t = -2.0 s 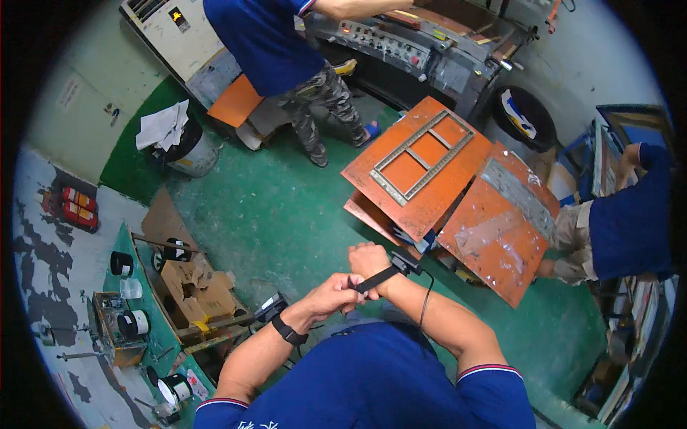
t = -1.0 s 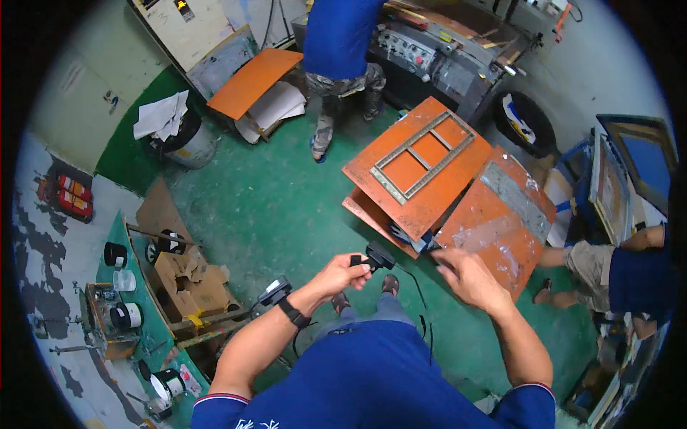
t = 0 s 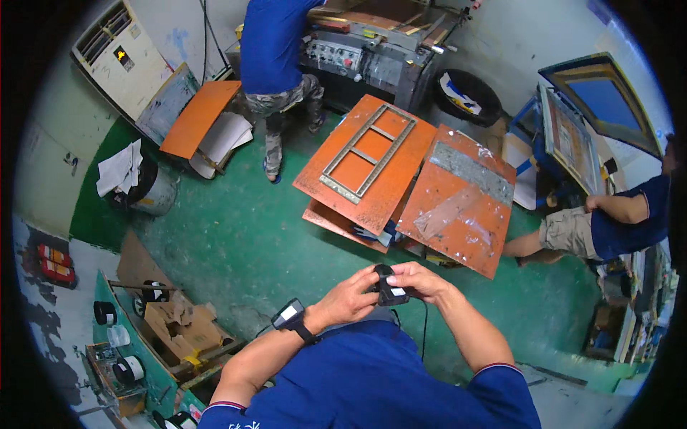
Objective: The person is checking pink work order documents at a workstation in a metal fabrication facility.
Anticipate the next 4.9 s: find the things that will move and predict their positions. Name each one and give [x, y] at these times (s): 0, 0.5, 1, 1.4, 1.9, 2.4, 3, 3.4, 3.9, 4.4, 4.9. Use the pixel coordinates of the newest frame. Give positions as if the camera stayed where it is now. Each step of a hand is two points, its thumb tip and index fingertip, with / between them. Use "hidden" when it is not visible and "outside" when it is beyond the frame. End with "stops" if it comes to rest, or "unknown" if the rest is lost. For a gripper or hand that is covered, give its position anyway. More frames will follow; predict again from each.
left hand: [371, 304]/[380, 295] [370, 324]/[375, 307] [386, 316]/[398, 306] [390, 312]/[398, 308] [397, 305]/[402, 301] [402, 309]/[406, 304] [398, 297]/[395, 286] [395, 292]/[393, 286] [401, 288]/[398, 278] [403, 286]/[397, 291] [423, 268]/[414, 279]
right hand: [389, 280]/[380, 281] [391, 299]/[383, 303] [402, 315]/[402, 313] [410, 326]/[405, 316] [401, 320]/[398, 318] [417, 304]/[404, 288] [393, 316]/[399, 281] [403, 299]/[405, 271] [412, 257]/[414, 239] [401, 243]/[423, 214] [426, 179]/[429, 154]

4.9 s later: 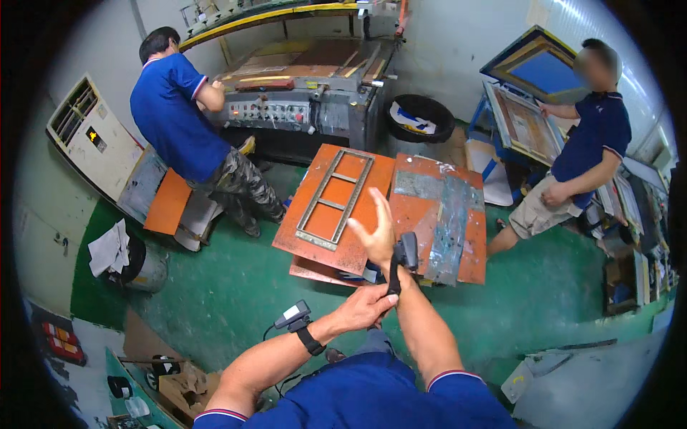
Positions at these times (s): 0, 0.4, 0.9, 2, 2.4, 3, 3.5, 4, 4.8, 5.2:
left hand: [396, 294]/[391, 305] [406, 312]/[397, 322] [370, 296]/[378, 280] [357, 281]/[362, 286] [352, 316]/[361, 310] [368, 314]/[369, 299] [284, 268]/[285, 258] [194, 252]/[202, 242] [221, 327]/[225, 323] [319, 407]/[322, 403]
right hand: [376, 215]/[377, 190] [371, 184]/[359, 171] [367, 169]/[346, 163] [287, 270]/[286, 267] [309, 220]/[295, 224] [277, 247]/[257, 257] [274, 305]/[269, 298] [234, 324]/[232, 321] [304, 340]/[303, 329] [431, 365]/[430, 364]

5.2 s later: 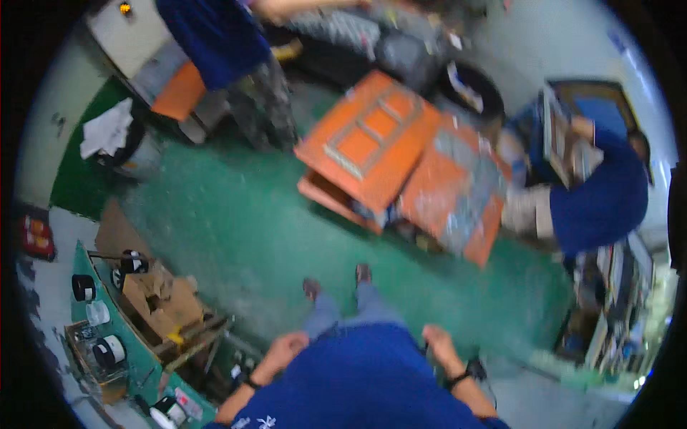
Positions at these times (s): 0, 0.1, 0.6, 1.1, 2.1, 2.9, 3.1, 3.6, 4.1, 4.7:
left hand: [303, 344]/[305, 340] [309, 339]/[311, 336] [318, 314]/[318, 318] [489, 229]/[484, 234] [539, 295]/[539, 294] [571, 316]/[566, 315] [574, 320]/[570, 319] [599, 330]/[595, 330] [595, 346]/[592, 348] [584, 382]/[582, 383]
right hand: [426, 334]/[423, 332] [432, 334]/[430, 330] [447, 368]/[446, 366] [531, 386]/[529, 388] [525, 343]/[521, 344] [550, 361]/[545, 358] [561, 364]/[558, 362] [569, 379]/[567, 379] [584, 381]/[581, 377] [567, 398]/[565, 398]

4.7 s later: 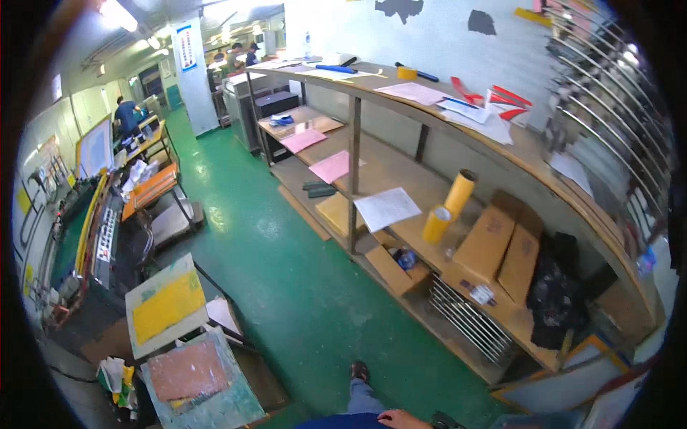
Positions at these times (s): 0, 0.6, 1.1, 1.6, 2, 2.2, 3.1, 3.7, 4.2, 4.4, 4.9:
pink work order in plastic sleeve: [335, 166] [335, 166] [335, 166] [335, 166] [335, 166] [335, 166] [315, 159] [298, 130] stops
left hand: [294, 419]/[297, 413] [265, 372]/[265, 367] [260, 247]/[268, 255] [253, 206]/[256, 216] [264, 181]/[265, 190] [270, 181]/[270, 191] [264, 171]/[266, 178] [274, 147]/[280, 146] stops
right hand: [379, 420]/[379, 416] [378, 342]/[377, 340] [287, 240]/[282, 249] [270, 207]/[270, 214] [274, 188]/[273, 196] [282, 188]/[281, 193] [316, 178]/[316, 181] [300, 155]/[302, 157] stops

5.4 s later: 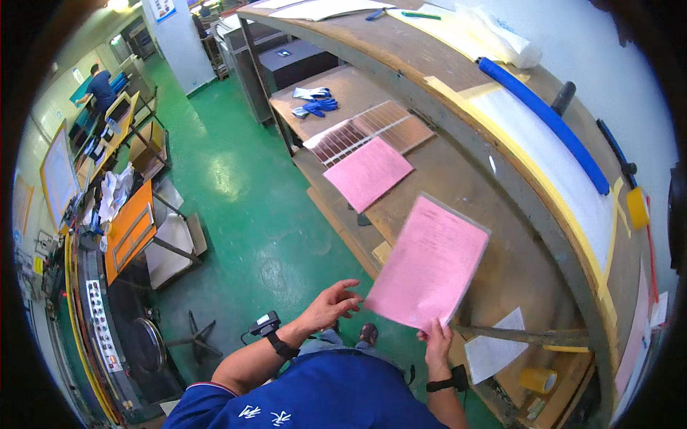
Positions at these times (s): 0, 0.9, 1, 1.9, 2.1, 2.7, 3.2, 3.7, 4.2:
pink work order in plastic sleeve: [368, 174] [368, 174] [368, 174] [368, 174] [357, 182] [355, 192] [357, 188] [366, 198] [355, 183]
left hand: [356, 301]/[358, 285] [358, 314]/[361, 305] [366, 314]/[368, 306] [325, 186]/[324, 191] [332, 185]/[329, 189] [329, 200]/[333, 202] [336, 201]/[339, 201] [343, 201]/[349, 200] [336, 188]/[340, 190]
right hand: [434, 319]/[427, 319] [402, 350]/[400, 350] [408, 351]/[406, 355] [388, 335]/[391, 334] [390, 334]/[390, 335] [383, 326]/[382, 326] [382, 329]/[381, 327] [382, 326]/[383, 326] [381, 332]/[378, 331]

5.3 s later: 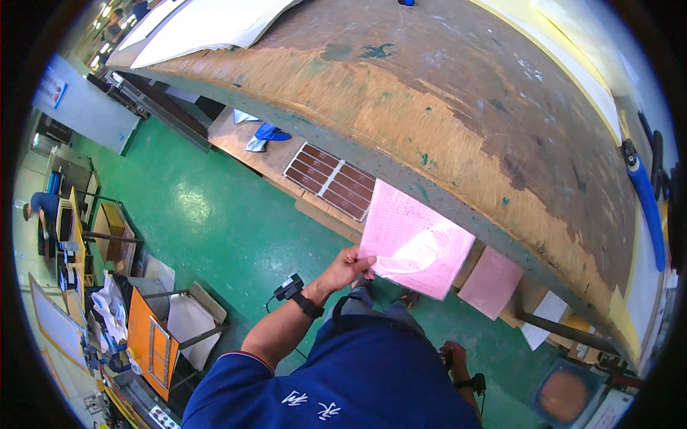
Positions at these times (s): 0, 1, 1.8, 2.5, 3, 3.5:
pink work order in plastic sleeve: [414, 240] [387, 217] stops
left hand: [374, 258]/[378, 263] [357, 287]/[358, 285] [385, 316]/[382, 313] [447, 322]/[445, 323] [413, 333]/[410, 332] [364, 310]/[363, 308]
right hand: [447, 346]/[446, 342] [413, 374]/[416, 371] [382, 416]/[377, 412] [422, 427]/[423, 425] [433, 419]/[434, 417] [446, 388]/[445, 390]

